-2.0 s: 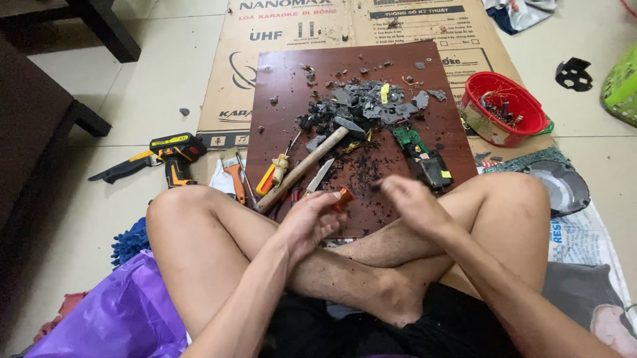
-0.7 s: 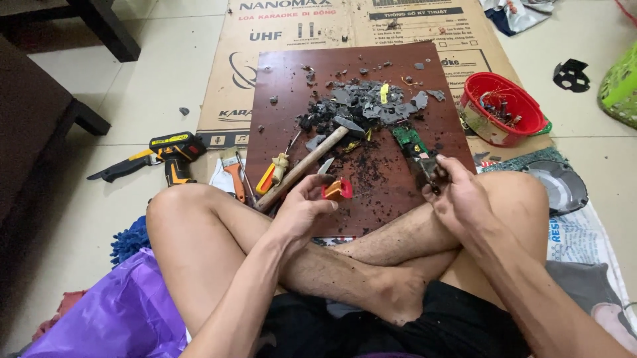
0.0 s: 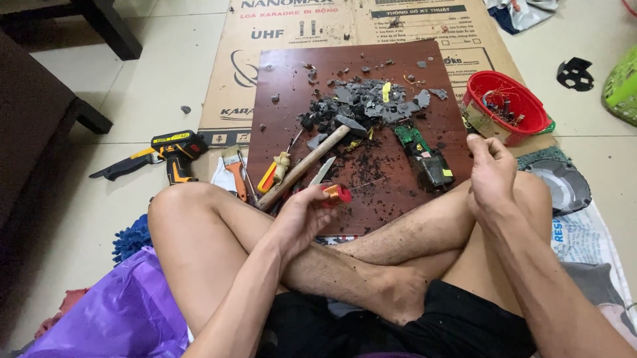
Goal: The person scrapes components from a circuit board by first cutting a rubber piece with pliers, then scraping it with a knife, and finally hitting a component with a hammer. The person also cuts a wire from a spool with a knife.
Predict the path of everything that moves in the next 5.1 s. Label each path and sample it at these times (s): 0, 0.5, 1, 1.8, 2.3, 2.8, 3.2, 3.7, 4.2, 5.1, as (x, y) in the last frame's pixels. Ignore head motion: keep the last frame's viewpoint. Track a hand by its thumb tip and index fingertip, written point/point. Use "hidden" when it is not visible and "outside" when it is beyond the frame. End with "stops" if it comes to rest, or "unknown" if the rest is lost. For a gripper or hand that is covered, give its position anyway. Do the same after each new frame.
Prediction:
red spool of copper wire: (336, 194) (323, 187) (339, 200) (341, 199) (344, 201) (346, 201) (342, 199) (345, 199) (329, 192) (337, 202)
left hand: (328, 195)/(336, 187) (320, 194)/(316, 180) (342, 215)/(334, 181) (333, 210)/(338, 191) (337, 198)/(342, 210) (339, 197)/(337, 210) (335, 196)/(333, 207) (335, 198)/(338, 209) (319, 191)/(329, 201) (326, 197)/(339, 187)
right hand: (471, 139)/(472, 153) (513, 124)/(511, 136) (393, 181)/(392, 161) (378, 191)/(378, 201) (395, 177)/(394, 186) (393, 180)/(396, 173) (393, 177)/(403, 180) (354, 198)/(347, 190) (374, 199)/(370, 209) (344, 216)/(348, 191)

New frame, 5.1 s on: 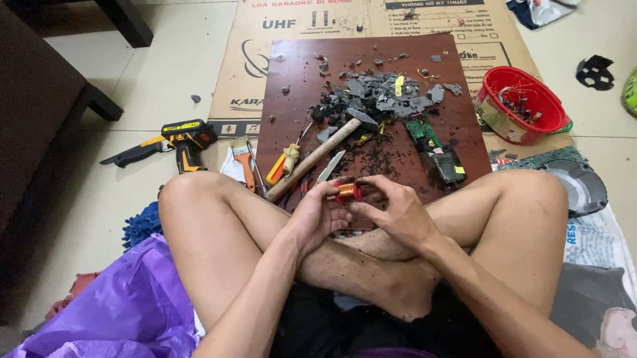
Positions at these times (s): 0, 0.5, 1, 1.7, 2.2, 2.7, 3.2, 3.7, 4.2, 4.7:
red spool of copper wire: (347, 193) (356, 190) (355, 190) (342, 185) (338, 182) (323, 178) (346, 189) (358, 190) (369, 192) (372, 195)
left hand: (337, 188)/(349, 179) (358, 193)/(358, 183) (356, 193)/(357, 184) (338, 178)/(341, 181) (332, 175)/(336, 182) (310, 170)/(323, 181) (337, 175)/(352, 194) (342, 174)/(358, 200) (362, 196)/(364, 203) (366, 203)/(366, 209)
right hand: (355, 207)/(359, 182) (363, 193)/(357, 186) (362, 195)/(358, 187) (389, 170)/(383, 180) (408, 165)/(406, 178) (399, 203)/(400, 199) (352, 190)/(360, 152) (364, 191)/(363, 177) (379, 193)/(369, 186) (380, 196)/(369, 186)

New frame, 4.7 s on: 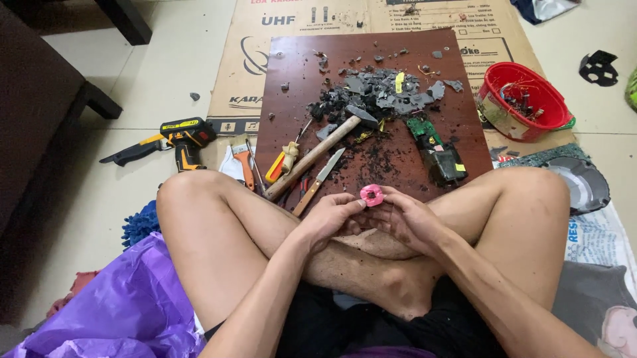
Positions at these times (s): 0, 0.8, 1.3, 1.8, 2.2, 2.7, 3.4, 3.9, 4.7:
red spool of copper wire: (371, 196) (370, 196) (369, 198) (368, 202) (372, 197) (382, 191) (388, 192) (391, 184) (389, 193)
knife with wooden handle: (318, 182) (318, 182) (318, 182) (318, 182) (318, 182) (318, 182) (341, 150) (359, 162) (398, 162)
left hand: (365, 203)/(365, 210) (365, 202)/(359, 205) (367, 207)/(362, 204) (371, 213)/(367, 202) (335, 185)/(331, 179) (299, 173)/(281, 165) (324, 182)/(318, 177) (354, 187)/(364, 177) (376, 190)/(370, 187)
right hand: (379, 196)/(368, 186) (376, 200)/(374, 185) (374, 206)/(374, 186) (371, 199)/(367, 192) (375, 196)/(374, 191) (394, 174)/(378, 188) (392, 184)/(383, 188) (400, 175)/(385, 181) (391, 182)/(385, 190)

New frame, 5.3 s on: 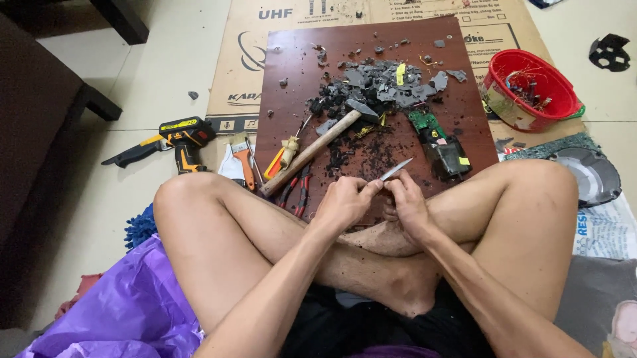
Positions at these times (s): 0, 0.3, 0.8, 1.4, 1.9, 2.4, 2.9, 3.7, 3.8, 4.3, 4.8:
red spool of copper wire: (386, 190) (391, 190) (392, 187) (402, 175) (404, 178) (366, 195) (282, 140) (323, 164) (329, 167) (202, 109) (202, 127)
knife with wooden handle: (384, 177) (391, 173) (402, 164) (349, 157) (339, 165) (337, 187) (238, 178) (182, 182) (209, 178) (172, 132) (160, 117)
green circuit board in black casing: (439, 145) (439, 145) (439, 145) (439, 145) (439, 145) (439, 145) (439, 145) (439, 145) (439, 145) (425, 148) (423, 141)
left hand: (377, 185)/(373, 202) (381, 185)/(376, 201) (381, 180)/(381, 196) (345, 162)/(349, 177) (349, 177)/(344, 185) (367, 191)/(351, 202) (271, 132)/(279, 144) (309, 149)/(315, 162) (316, 156)/(320, 171) (197, 99)/(191, 118) (188, 124)/(186, 130)
right hand: (384, 184)/(385, 183) (391, 181)/(390, 185) (392, 179)/(394, 186) (419, 162)/(403, 172) (418, 168)/(401, 176) (368, 187)/(363, 188) (361, 210)/(358, 220) (329, 147)/(332, 157) (338, 155)/(342, 164) (444, 156)/(447, 149) (429, 156)/(456, 144)

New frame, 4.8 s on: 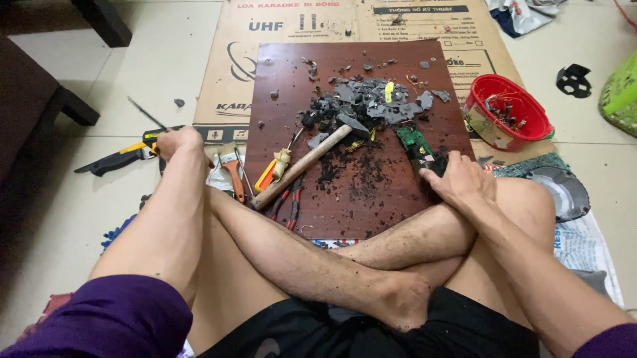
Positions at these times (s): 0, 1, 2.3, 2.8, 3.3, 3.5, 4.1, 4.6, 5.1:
red spool of copper wire: (198, 133) (197, 167) stops
knife with wooden handle: (159, 124) (269, 150) (260, 149) (273, 147) (266, 143) (266, 134) (323, 175) (340, 176) (344, 178)
chisel with beige wrapped handle: (282, 163) (282, 163) (282, 163) (279, 156) (276, 147) (272, 141) (330, 187) (347, 191) (349, 193)
green circuit board in black casing: (422, 156) (408, 161) (430, 147) (421, 146) (437, 155) stops
small black component with copper coils: hidden hidden hidden hidden (311, 113) (309, 111) (382, 181) (381, 188) (375, 188)
left hand: (180, 129)/(177, 135) (278, 158)/(272, 158) (268, 156)/(263, 157) (283, 161)/(271, 162) (280, 147)/(276, 157) (277, 140)/(277, 153) (335, 190)/(325, 189) (356, 195)/(341, 201) (356, 198)/(346, 202)
right hand: (427, 170)/(452, 159) (416, 188)/(430, 155) (425, 160)/(455, 150) (416, 162)/(429, 142) (317, 134)/(313, 119) (309, 123)/(309, 111) (381, 192)/(377, 179) (376, 197)/(379, 183) (379, 201)/(374, 178)

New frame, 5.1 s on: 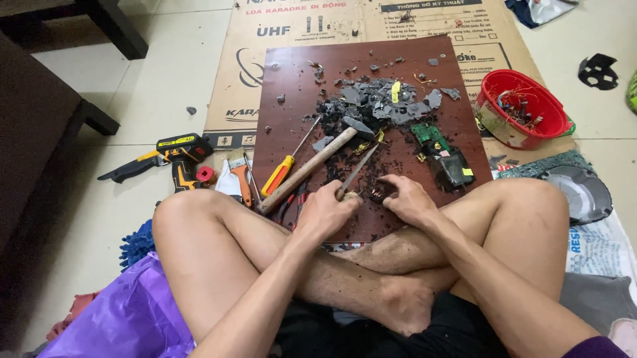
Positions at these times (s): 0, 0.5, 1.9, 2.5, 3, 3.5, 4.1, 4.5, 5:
knife with wooden handle: (346, 183) hidden (364, 177) (355, 177) (349, 178) (344, 168) (359, 166) (326, 160) (290, 152)
chisel with beige wrapped handle: (351, 198) (359, 194) (361, 194) (360, 196) (359, 199) (350, 196) (355, 196) (371, 174) (385, 166)
left hand: (358, 202)/(349, 206) (358, 201)/(355, 204) (356, 194)/(356, 199) (370, 185)/(355, 186) (353, 193)/(349, 203) (352, 190)/(348, 200) (358, 198)/(351, 199) (357, 153)/(349, 160) (294, 169)/(283, 163)
right hand: (385, 204)/(379, 181) (383, 207)/(379, 184) (378, 211)/(379, 188) (377, 208)/(384, 190) (378, 207)/(377, 187) (379, 205)/(372, 187) (376, 206)/(371, 186) (369, 193)/(371, 190) (370, 189)/(379, 186)

